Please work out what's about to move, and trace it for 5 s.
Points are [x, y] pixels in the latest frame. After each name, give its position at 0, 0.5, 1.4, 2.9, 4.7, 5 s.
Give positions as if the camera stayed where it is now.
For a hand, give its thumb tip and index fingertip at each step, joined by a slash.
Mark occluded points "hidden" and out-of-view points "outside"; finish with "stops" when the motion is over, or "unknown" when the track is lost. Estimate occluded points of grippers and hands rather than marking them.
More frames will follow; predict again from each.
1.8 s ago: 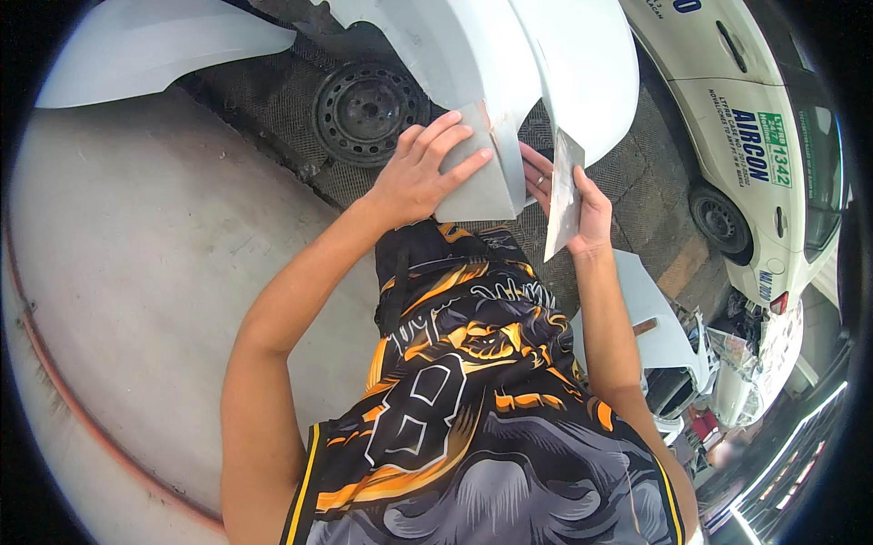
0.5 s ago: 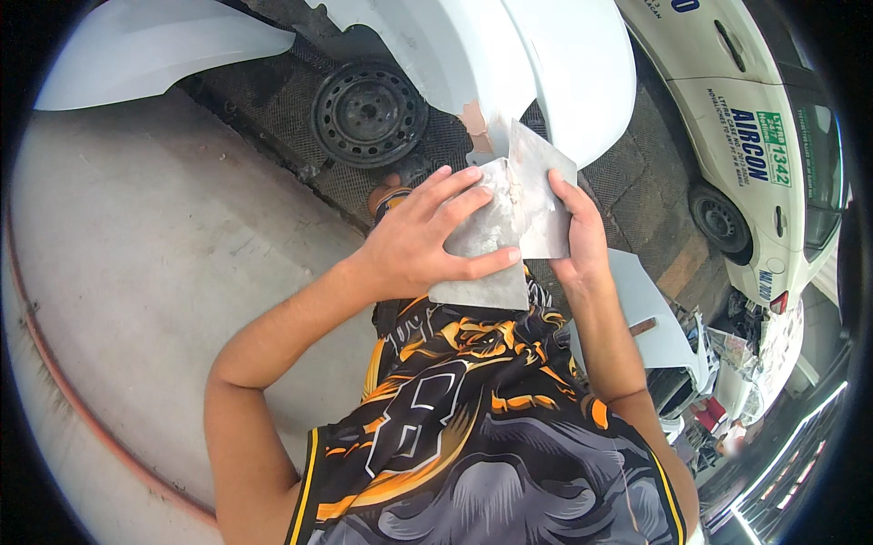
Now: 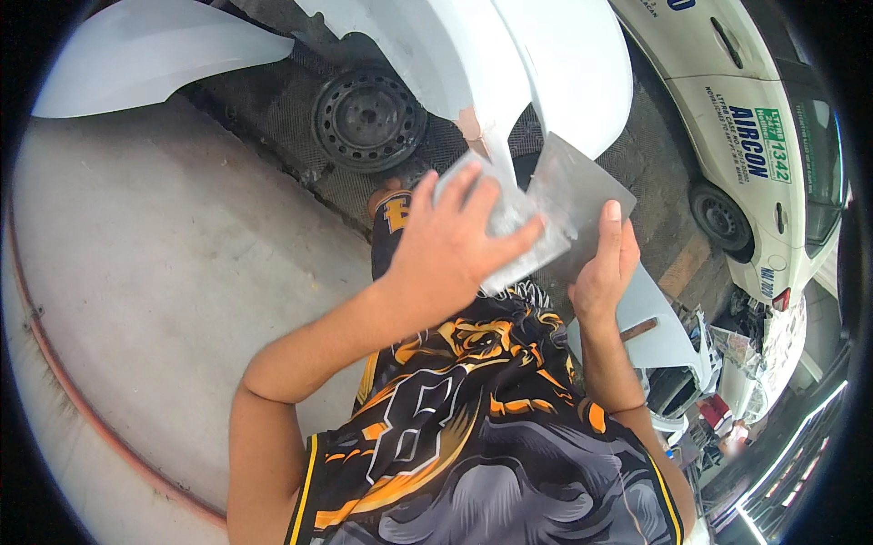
flat metal putty spreader: [502, 225] [530, 256] [454, 202] [461, 180] [452, 151] [458, 147]
flat metal putty spreader: [578, 202] [551, 187] [555, 186] [563, 195] [552, 189] [553, 189]
left hand: [490, 248]/[531, 223] [509, 281]/[557, 259] [447, 226]/[490, 193] [461, 193]/[485, 170] [422, 167]/[462, 118] [431, 171]/[469, 117]
right hand: [613, 207]/[585, 194] [568, 187]/[546, 176] [569, 174]/[561, 158] [576, 164]/[536, 134] [564, 163]/[530, 139] [565, 163]/[529, 141]

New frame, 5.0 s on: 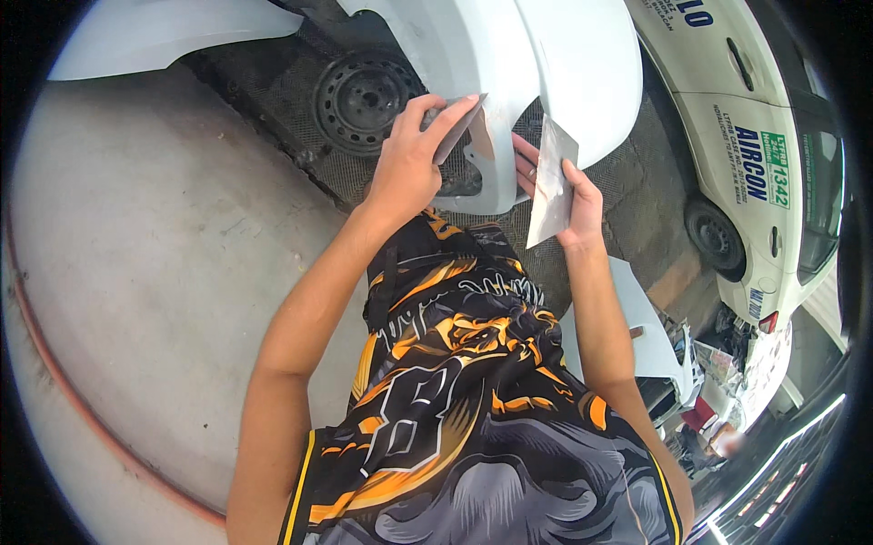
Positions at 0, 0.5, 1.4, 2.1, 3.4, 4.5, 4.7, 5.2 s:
flat metal putty spreader: [458, 129] [454, 147] [521, 227] [427, 121] [436, 138] [420, 116] [416, 119] [416, 152]
flat metal putty spreader: [552, 181] [557, 179] [572, 184] [538, 186] [550, 138] [504, 173] stops
left hand: [429, 152]/[474, 100] [463, 166]/[489, 137] [519, 263]/[561, 243] [403, 153]/[449, 98] [434, 188]/[493, 140] [381, 155]/[443, 91] [379, 156]/[439, 92] [407, 183]/[459, 127]
right hand: [567, 155]/[531, 131] [568, 152]/[533, 128] [584, 175]/[558, 168] [559, 168]/[526, 151] [580, 122]/[565, 106] [518, 154]/[482, 141] [516, 156]/[479, 143] [519, 154]/[479, 134]

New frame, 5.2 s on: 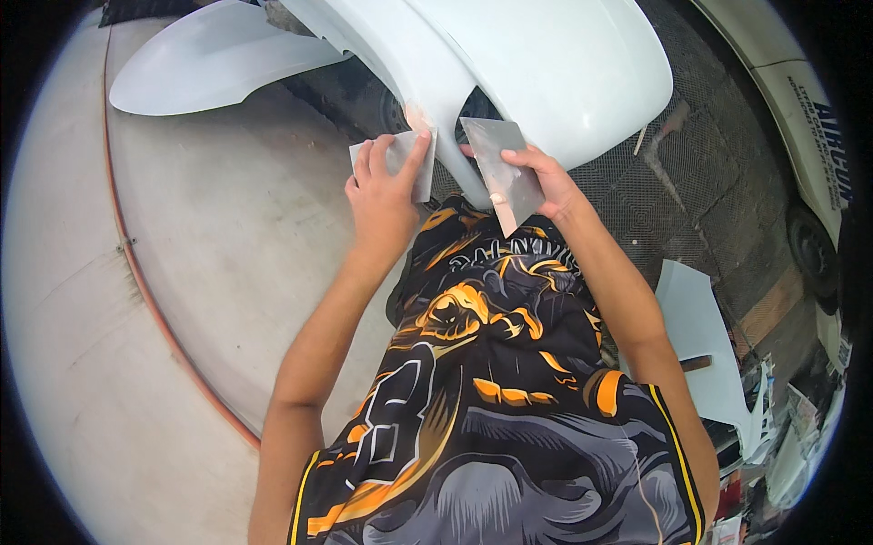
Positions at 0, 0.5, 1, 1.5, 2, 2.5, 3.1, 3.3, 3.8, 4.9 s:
flat metal putty spreader: [398, 163] [423, 192] [403, 198] [394, 153] [462, 210] [403, 141] [427, 131] [434, 130] [454, 148] [396, 180]
flat metal putty spreader: [503, 172] [521, 165] [525, 161] [505, 172] [512, 160] [552, 164] [551, 167] [554, 162] [555, 158] [528, 142]
left hand: [401, 190]/[429, 137] [415, 216]/[438, 167] [405, 211]/[427, 167] [400, 174]/[424, 125] [455, 231]/[479, 188] [407, 157]/[405, 117] [423, 146]/[430, 107] [434, 148]/[437, 107] [473, 170]/[466, 139] [414, 200]/[419, 168]
right hand: [504, 152]/[478, 138] [521, 144]/[494, 126] [522, 142]/[499, 124] [507, 156]/[487, 145] [512, 145]/[486, 130] [548, 146]/[535, 125] [543, 153]/[531, 140] [544, 146]/[533, 137] [548, 138]/[535, 143] [510, 116]/[515, 109]

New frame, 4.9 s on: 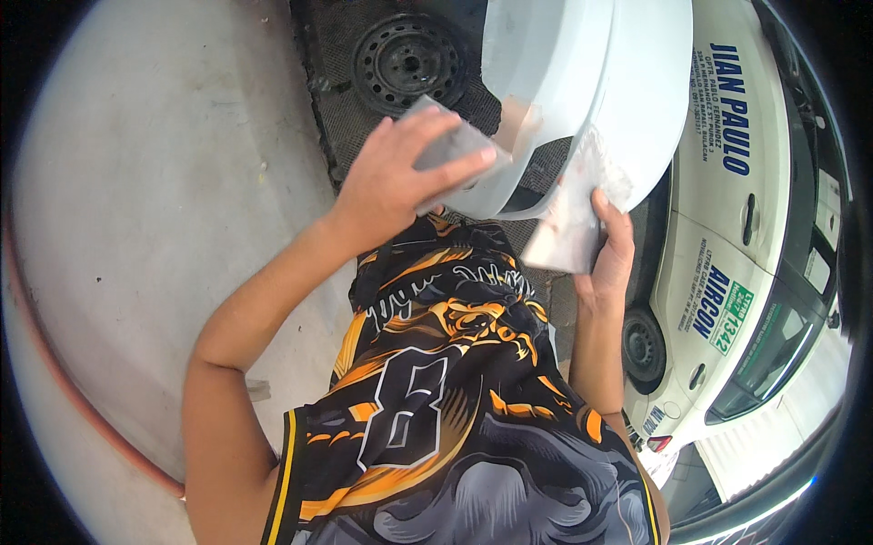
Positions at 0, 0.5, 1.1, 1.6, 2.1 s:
flat metal putty spreader: [454, 153] [509, 225] [478, 195] [471, 106] [487, 111]
flat metal putty spreader: [578, 207] [648, 193] [572, 201] [550, 212] [536, 218]
left hand: [453, 182]/[503, 167] [504, 265]/[557, 256] [466, 236]/[517, 229] [449, 113]/[506, 99] [451, 117]/[512, 106]
right hand: [594, 189]/[577, 171] [687, 201]/[662, 179] [575, 196]/[578, 179] [561, 203]/[556, 186] [543, 204]/[531, 186]

